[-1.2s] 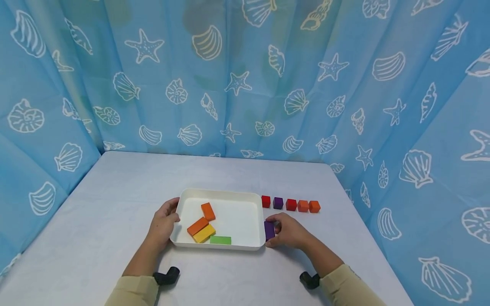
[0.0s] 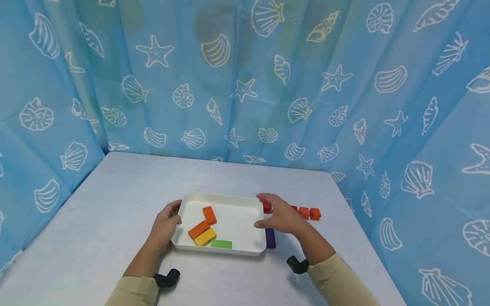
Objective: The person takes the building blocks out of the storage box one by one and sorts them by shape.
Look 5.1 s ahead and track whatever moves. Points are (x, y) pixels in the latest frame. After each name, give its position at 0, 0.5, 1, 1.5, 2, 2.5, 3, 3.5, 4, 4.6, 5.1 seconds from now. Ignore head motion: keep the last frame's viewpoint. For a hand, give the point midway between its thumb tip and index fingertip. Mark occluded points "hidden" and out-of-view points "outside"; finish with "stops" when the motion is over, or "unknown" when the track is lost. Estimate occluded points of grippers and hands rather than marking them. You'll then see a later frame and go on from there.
orange rectangular block: (210, 215) (210, 215) (209, 215) (211, 211) (245, 211) (281, 225) (285, 236) stops
right hand: (259, 208) (215, 202) (212, 214) (213, 211) (245, 211) (279, 225) (284, 236) (284, 237) (282, 228) (230, 213) (205, 221)

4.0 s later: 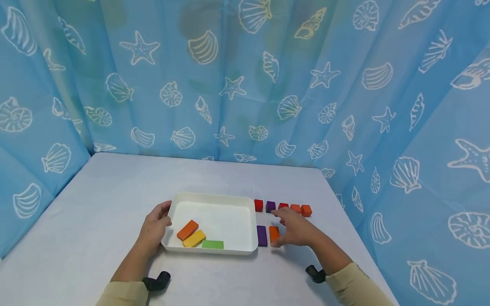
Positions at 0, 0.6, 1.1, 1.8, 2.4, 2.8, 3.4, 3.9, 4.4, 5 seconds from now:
orange rectangular block: (188, 229) (188, 229) (184, 229) (180, 229) (177, 226) (185, 222) (216, 218) (265, 225) (290, 233) (289, 235)
right hand: (272, 226) (221, 212) (196, 221) (187, 225) (183, 228) (189, 223) (218, 216) (264, 223) (288, 232) (288, 234)

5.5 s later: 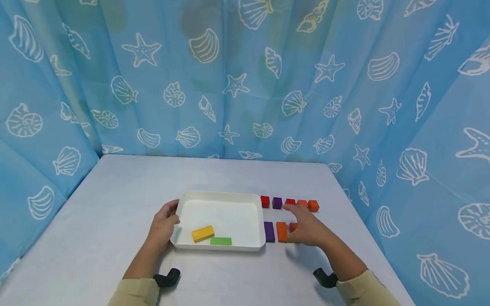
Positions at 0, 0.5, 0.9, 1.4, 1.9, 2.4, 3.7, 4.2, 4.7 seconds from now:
yellow rectangular block: (203, 234) (203, 234) (200, 233) (197, 224) (197, 226) (198, 225) (283, 220) (308, 230) (309, 232)
right hand: (285, 220) (232, 214) (208, 225) (202, 222) (201, 224) (201, 223) (281, 219) (306, 230) (307, 232)

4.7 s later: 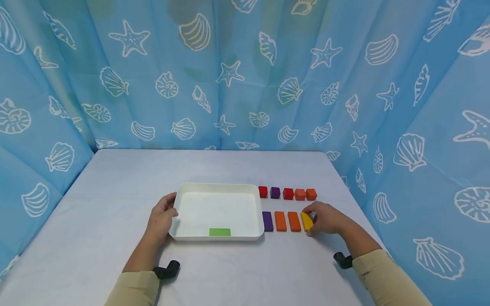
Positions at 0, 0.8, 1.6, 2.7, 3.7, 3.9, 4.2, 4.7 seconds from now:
green rectangular block: (220, 232) (220, 232) (216, 233) (209, 225) (252, 209) (266, 207) (288, 208) hidden
right hand: (305, 221) (286, 204) (224, 229) (214, 223) (255, 207) (267, 205) (289, 206) unknown

